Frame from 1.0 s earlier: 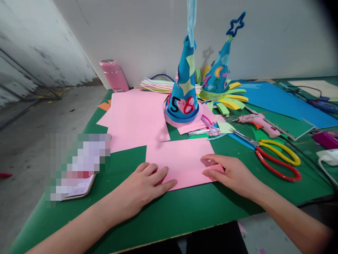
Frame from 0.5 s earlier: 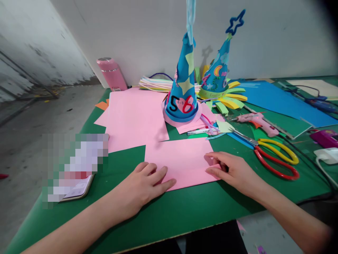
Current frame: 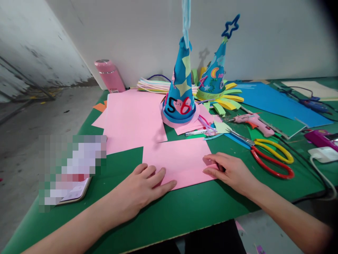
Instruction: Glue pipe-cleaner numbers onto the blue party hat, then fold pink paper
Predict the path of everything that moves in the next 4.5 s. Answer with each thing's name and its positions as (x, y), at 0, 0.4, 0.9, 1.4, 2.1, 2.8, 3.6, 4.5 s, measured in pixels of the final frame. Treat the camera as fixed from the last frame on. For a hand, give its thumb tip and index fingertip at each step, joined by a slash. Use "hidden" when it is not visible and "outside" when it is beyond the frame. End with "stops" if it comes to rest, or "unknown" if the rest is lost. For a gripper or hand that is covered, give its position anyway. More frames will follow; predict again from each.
left hand: (153, 191)/(175, 183) (153, 192)/(176, 183) (155, 193)/(176, 182) (157, 193)/(175, 183) (189, 240)/(177, 190) (145, 240)/(137, 207) (168, 208)/(174, 190) (176, 197)/(177, 178)
right hand: (207, 170)/(205, 161) (206, 170)/(204, 161) (210, 166)/(207, 156) (198, 207)/(182, 190) (198, 206)/(184, 191) (195, 208)/(181, 194) (203, 211)/(192, 192) (201, 184)/(189, 177)

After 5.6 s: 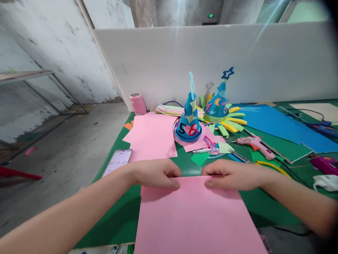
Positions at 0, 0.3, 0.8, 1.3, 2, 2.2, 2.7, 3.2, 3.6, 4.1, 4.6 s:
pink paper sheet: (194, 217) (190, 209) (189, 206) (188, 200) (186, 191) (190, 192) (192, 192) (190, 190) (195, 190) stops
left hand: (178, 188)/(170, 192) (177, 184)/(174, 189) (176, 182)/(172, 185) (173, 178)/(168, 183) (190, 174)/(179, 182) (191, 177)/(179, 184) (195, 170)/(188, 184) (194, 172)/(193, 182) (200, 171)/(199, 183) (199, 172)/(193, 184) (197, 171)/(187, 183)
right hand: (209, 187)/(216, 192) (200, 180)/(203, 184) (196, 183)/(197, 181) (206, 168)/(200, 167) (205, 170)/(214, 177) (204, 166)/(215, 174) (200, 170)/(215, 177) (201, 163)/(205, 171) (202, 164)/(210, 173) (201, 164)/(208, 174) (200, 166)/(208, 175)

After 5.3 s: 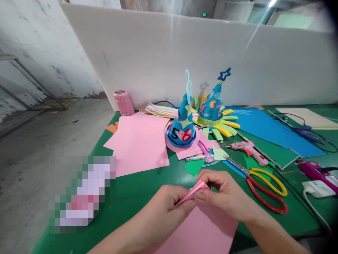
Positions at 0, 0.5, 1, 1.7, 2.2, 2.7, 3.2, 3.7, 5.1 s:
pink paper sheet: (196, 229) (181, 235) (181, 230) (176, 234) (175, 234) (177, 226) (177, 210) (185, 219) (178, 230)
left hand: (196, 203)/(184, 217) (185, 195)/(169, 214) (188, 195)/(180, 211) (185, 198)/(183, 215) (183, 196)/(184, 212) (182, 188)/(177, 204) (175, 185)/(176, 197) (180, 191)/(179, 207) (181, 199)/(182, 213)
right hand: (195, 194)/(200, 197) (198, 187)/(204, 192) (199, 188)/(202, 191) (190, 199)/(192, 192) (187, 192)/(194, 195) (197, 183)/(195, 170) (201, 184)/(207, 188) (199, 179)/(207, 190) (203, 188)/(200, 175)

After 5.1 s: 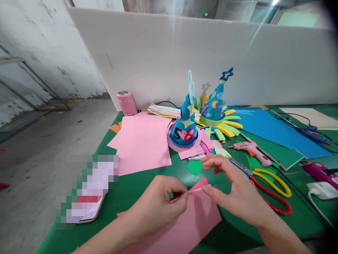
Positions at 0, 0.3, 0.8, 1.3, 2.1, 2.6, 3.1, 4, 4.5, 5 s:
pink paper sheet: (181, 227) (166, 238) (173, 241) (177, 244) (174, 248) (173, 251) (182, 235) (180, 226) (185, 233) (191, 236)
left hand: (183, 197)/(184, 211) (182, 205)/(178, 217) (184, 204)/(182, 222) (182, 207)/(179, 224) (179, 211)/(176, 228) (181, 212)/(180, 229) (187, 193)/(176, 209) (184, 184)/(181, 201) (191, 193)/(178, 211) (193, 195)/(179, 212)
right hand: (205, 187)/(202, 173) (200, 200)/(189, 202) (202, 200)/(197, 208) (211, 198)/(206, 204) (202, 206)/(204, 213) (200, 206)/(203, 215) (205, 204)/(215, 212) (201, 201)/(207, 209) (197, 187)/(200, 192) (199, 190)/(203, 197)

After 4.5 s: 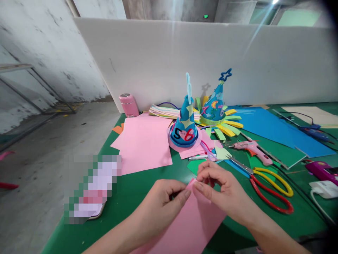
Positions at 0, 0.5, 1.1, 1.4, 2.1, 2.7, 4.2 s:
left hand: (189, 190)/(177, 207) (191, 192)/(179, 208) (192, 192)/(178, 208) (191, 194)/(178, 210) (188, 195)/(177, 209) (186, 199)/(174, 212) (183, 190)/(177, 208)
right hand: (196, 184)/(198, 189) (198, 186)/(202, 193) (198, 186)/(202, 193) (198, 187)/(202, 195) (193, 187)/(195, 194) (191, 192)/(195, 199) (196, 193)/(198, 196)

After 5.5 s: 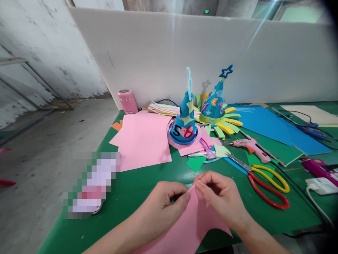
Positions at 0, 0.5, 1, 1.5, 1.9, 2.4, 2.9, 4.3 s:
pink paper sheet: (184, 227) (183, 227) (179, 231) (176, 238) (178, 243) (177, 244) (179, 241) (177, 231)
left hand: (189, 193)/(183, 210) (189, 192)/(177, 208) (187, 199)/(178, 213) (185, 207)/(178, 218) (186, 208)/(174, 217) (185, 208)/(175, 220) (181, 206)/(173, 221) (134, 195)/(125, 209)
right hand: (197, 185)/(203, 196) (196, 185)/(201, 197) (192, 198)/(190, 196) (200, 201)/(197, 207) (202, 203)/(201, 209) (202, 200)/(199, 202) (204, 197)/(206, 207) (220, 175)/(223, 184)

